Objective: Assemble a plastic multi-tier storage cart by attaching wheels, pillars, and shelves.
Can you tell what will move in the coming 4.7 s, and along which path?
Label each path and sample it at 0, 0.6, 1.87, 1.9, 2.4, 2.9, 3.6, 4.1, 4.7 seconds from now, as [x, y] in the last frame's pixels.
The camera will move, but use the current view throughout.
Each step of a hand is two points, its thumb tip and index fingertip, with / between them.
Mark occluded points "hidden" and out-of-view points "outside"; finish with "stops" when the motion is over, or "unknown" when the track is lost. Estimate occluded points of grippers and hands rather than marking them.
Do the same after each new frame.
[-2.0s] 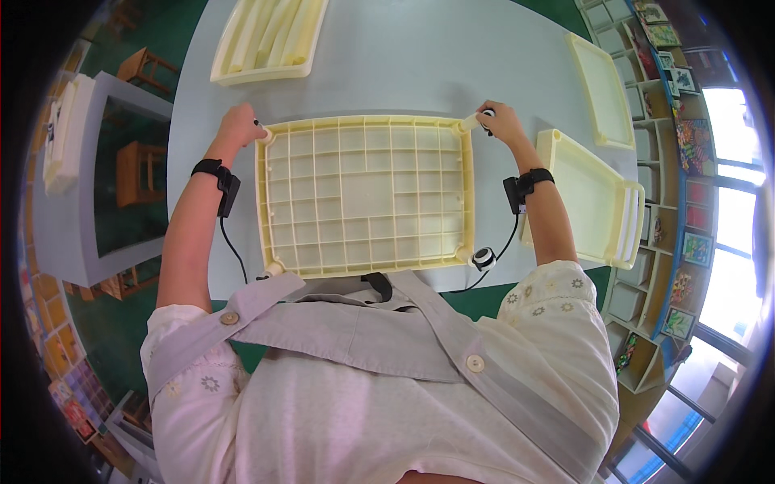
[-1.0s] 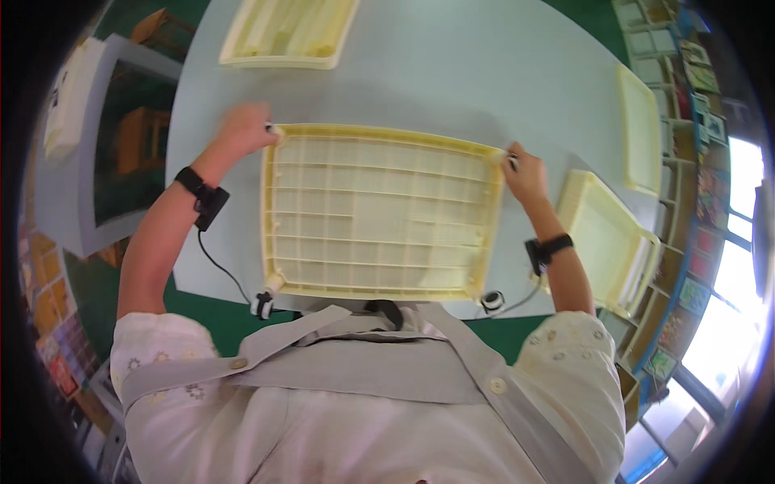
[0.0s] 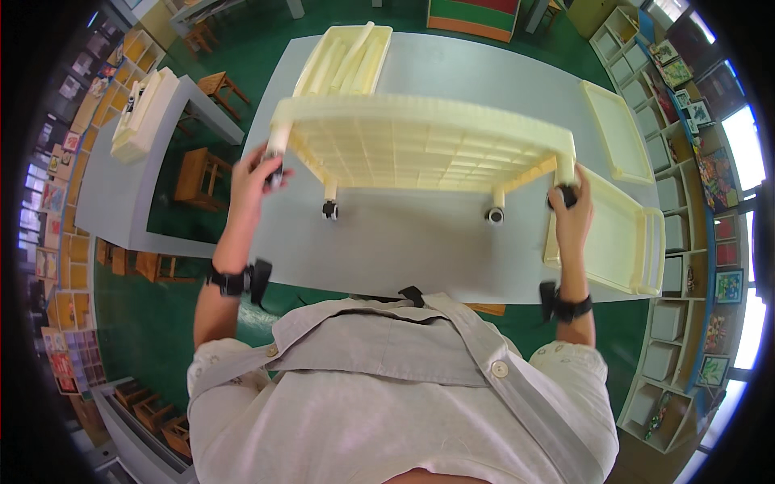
cream base tray with caster wheels: [418, 145] [411, 208] [408, 239] [409, 240] [411, 247] [407, 220] [400, 187] stops
cream plastic pillar: hidden hidden hidden hidden hidden [315, 30] [397, 163] [232, 190] [235, 202]
cream plastic pillar: hidden hidden hidden hidden hidden hidden hidden [523, 207] [579, 237]
cream plastic pillar: hidden hidden hidden hidden hidden hidden hidden [523, 172] [598, 222]
left hand: [279, 156]/[278, 140] [278, 252]/[290, 222] [350, 84]/[332, 70] [354, 82]/[334, 66] [363, 85]/[349, 87] [329, 45]/[324, 36] [376, 228]/[391, 190] [282, 189]/[276, 199] [287, 207]/[281, 214]
right hand: [555, 187]/[575, 165] [521, 268]/[526, 253] [511, 238]/[512, 245] [511, 240]/[513, 247] [517, 246]/[519, 248] [507, 224]/[508, 228] [393, 191]/[393, 160] [502, 197]/[505, 159] [575, 222]/[594, 201]

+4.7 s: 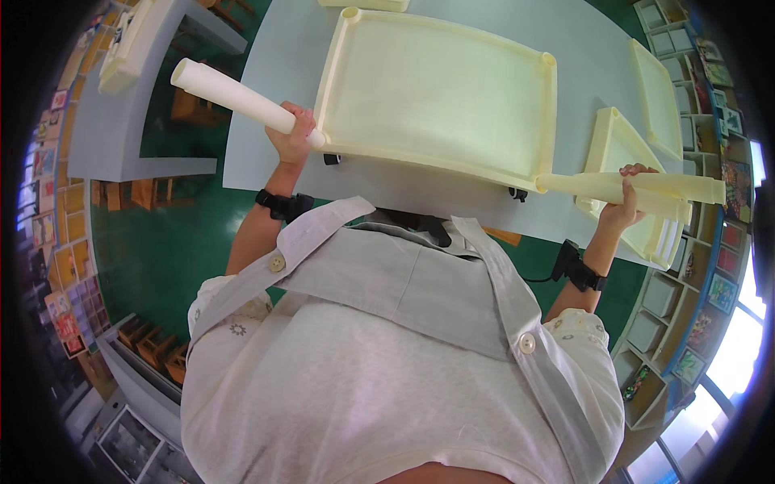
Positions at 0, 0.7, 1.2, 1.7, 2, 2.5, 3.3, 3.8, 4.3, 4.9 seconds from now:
cream base tray with caster wheels: [438, 97] [438, 97] [438, 97] [438, 97] [464, 85] [482, 90] [462, 102] [460, 105] [458, 109] [451, 109]
cream plastic pillar: [246, 103] [250, 129] [244, 137] [276, 122] [342, 132] [323, 136] stops
cream plastic pillar: [612, 190] [609, 200] [599, 202] [594, 181] [625, 149] [639, 158] stops
cream plastic pillar: [648, 186] [659, 177] [639, 175] [626, 156] [666, 248] [414, 24] outside outside outside outside
left hand: [309, 108]/[301, 117] [308, 120]/[301, 126] [307, 125]/[299, 132] [326, 118]/[318, 126] [370, 141]/[362, 138] [379, 55]/[413, 2] outside outside outside outside
right hand: [626, 178]/[647, 164] [618, 175]/[639, 167] [593, 172]/[614, 160] [587, 162]/[612, 154] [669, 234]/[672, 234] [413, 64]/[410, 28] [452, 88]/[448, 62] unknown

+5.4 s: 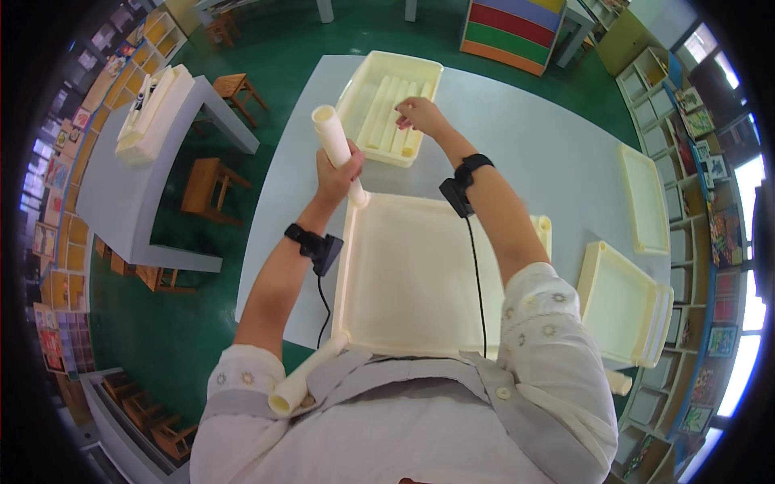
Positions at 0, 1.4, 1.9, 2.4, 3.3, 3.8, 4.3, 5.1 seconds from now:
cream plastic pillar: [340, 155] [361, 170] [362, 164] [365, 153] [376, 174] [370, 189] stops
cream plastic pillar: [413, 121] [612, 205] [591, 193] [591, 199] [596, 224] stops
left hand: [361, 150]/[357, 158] [355, 138]/[350, 147] [350, 142]/[344, 151] [340, 142]/[335, 150] [348, 118]/[345, 120] [258, 182]/[270, 179] [360, 391]/[355, 393] [409, 390]/[404, 391]
right hand: [396, 101]/[395, 108] [593, 187]/[594, 192] [567, 188]/[566, 194] [554, 197]/[555, 202] [541, 449]/[528, 443] [631, 385]/[624, 378] [567, 337]/[578, 322] [642, 251]/[637, 252]

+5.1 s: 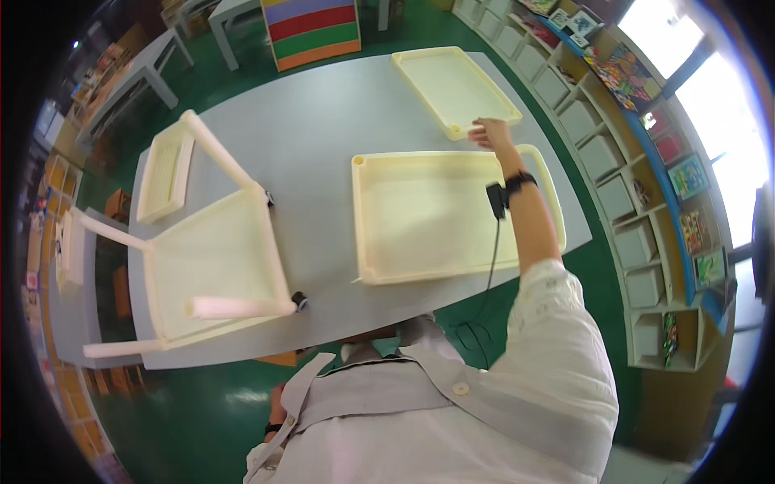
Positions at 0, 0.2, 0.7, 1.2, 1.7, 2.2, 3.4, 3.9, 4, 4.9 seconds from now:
shallow cream shelf tray: [455, 88] [446, 94] [439, 92] [450, 86] [485, 34] [341, 10] [136, 236] [149, 227] [146, 217] [144, 240]
left hand: [297, 392]/[298, 394] [323, 408]/[323, 411] [349, 426]/[348, 429] [342, 421]/[340, 423] [275, 407]/[278, 409] [71, 406]/[67, 389] [86, 318]/[93, 300] [85, 313]/[99, 296] [80, 305]/[91, 287] [76, 318]/[84, 293]
right hand: [472, 133]/[468, 139] [460, 126]/[470, 133] [464, 131]/[476, 136] [470, 109]/[472, 111] [555, 104]/[549, 99] [487, 76]/[459, 66] [304, 151]/[302, 149] [324, 113]/[304, 126] [358, 132]/[328, 127] [282, 238]/[256, 235]

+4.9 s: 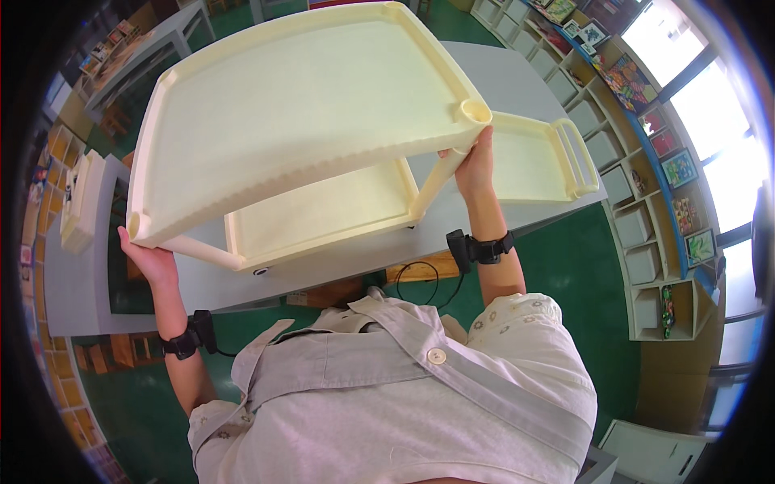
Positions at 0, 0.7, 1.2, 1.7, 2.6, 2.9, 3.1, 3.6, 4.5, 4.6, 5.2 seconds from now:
shallow cream shelf tray: [297, 115] [291, 120] [289, 116] [301, 113] [303, 114] [301, 110] [297, 113] [299, 115] [296, 119] [299, 119] [255, 125]
left hand: [118, 227]/[136, 200] [112, 237]/[129, 210] [113, 245]/[120, 210] [123, 243]/[132, 216] [123, 254]/[132, 221] [125, 255]/[135, 217] [126, 256]/[136, 217] [126, 256]/[136, 217] [126, 256]/[135, 220] [125, 254]/[134, 217] [143, 178]/[162, 151]
right hand: [491, 118]/[450, 121] [491, 135]/[448, 130] [472, 104]/[449, 95] [459, 97]/[439, 113] [496, 127]/[448, 119] [491, 117]/[448, 114] [499, 115]/[450, 110] [499, 107]/[468, 97] [494, 79]/[504, 52] [461, 69]/[460, 40] [430, 120]/[415, 77]

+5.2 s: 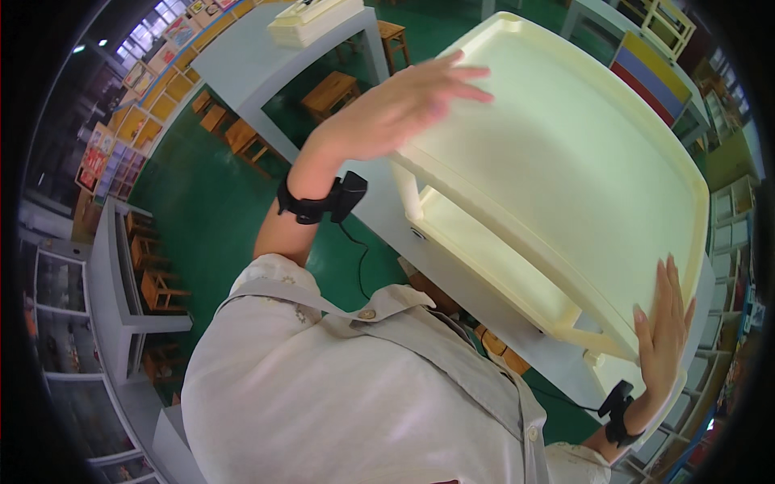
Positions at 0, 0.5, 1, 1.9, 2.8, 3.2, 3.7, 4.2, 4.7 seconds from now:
cream base tray with caster wheels: [490, 258] [490, 258] [505, 276] [500, 292] [470, 215] [439, 202] [446, 200] [452, 212] [459, 220]
cream plastic pillar: [408, 191] [408, 191] [423, 257] [510, 378] hidden hidden hidden hidden hidden
cream plastic pillar: [591, 341] [591, 341] [619, 323] hidden hidden hidden hidden hidden hidden
cream plastic pillar: hidden hidden hidden [482, 191] hidden hidden [545, 293] [556, 292] [553, 311]
cream plastic pillar: hidden hidden hidden hidden [458, 103] [363, 116] [338, 167] [336, 186] [388, 165]
shallow cream shelf tray: [563, 175] [563, 172] [572, 182] [602, 266] [577, 197] [516, 156] [507, 140] [514, 153] [547, 156]
left hand: [447, 99]/[477, 94] [397, 89]/[417, 73] [413, 190]/[441, 191] [479, 104]/[517, 131] [455, 333]/[467, 331] [517, 335]/[508, 325] [602, 288]/[599, 283] [595, 292]/[585, 290] [596, 312]/[586, 315]
right hand: [640, 306]/[663, 264] [639, 300]/[657, 268] [693, 322]/[704, 315] [513, 425]/[518, 348] [653, 328]/[659, 308] [664, 272]/[668, 259] [648, 256]/[634, 235] [645, 257]/[619, 248] [634, 289]/[612, 281]

